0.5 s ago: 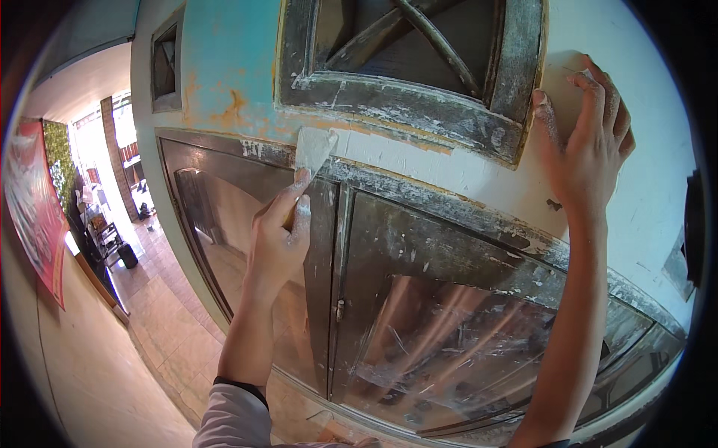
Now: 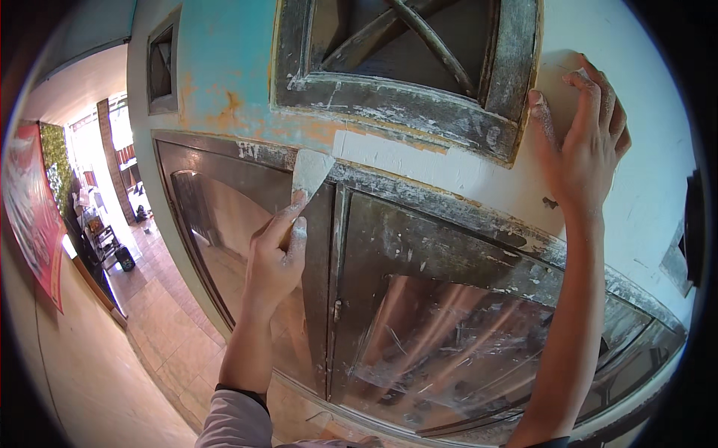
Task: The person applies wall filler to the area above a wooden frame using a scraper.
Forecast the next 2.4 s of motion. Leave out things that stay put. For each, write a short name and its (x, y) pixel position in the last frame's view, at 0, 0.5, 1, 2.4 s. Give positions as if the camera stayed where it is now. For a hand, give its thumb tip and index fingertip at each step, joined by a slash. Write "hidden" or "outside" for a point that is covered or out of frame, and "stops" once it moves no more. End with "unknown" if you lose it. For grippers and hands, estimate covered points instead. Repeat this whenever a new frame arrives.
metal putty scraper: (305, 186) (314, 161) (313, 188) (317, 165)
left hand: (300, 224)/(303, 198) (308, 200)/(310, 175) (307, 225)/(311, 200) (312, 202)/(314, 175)

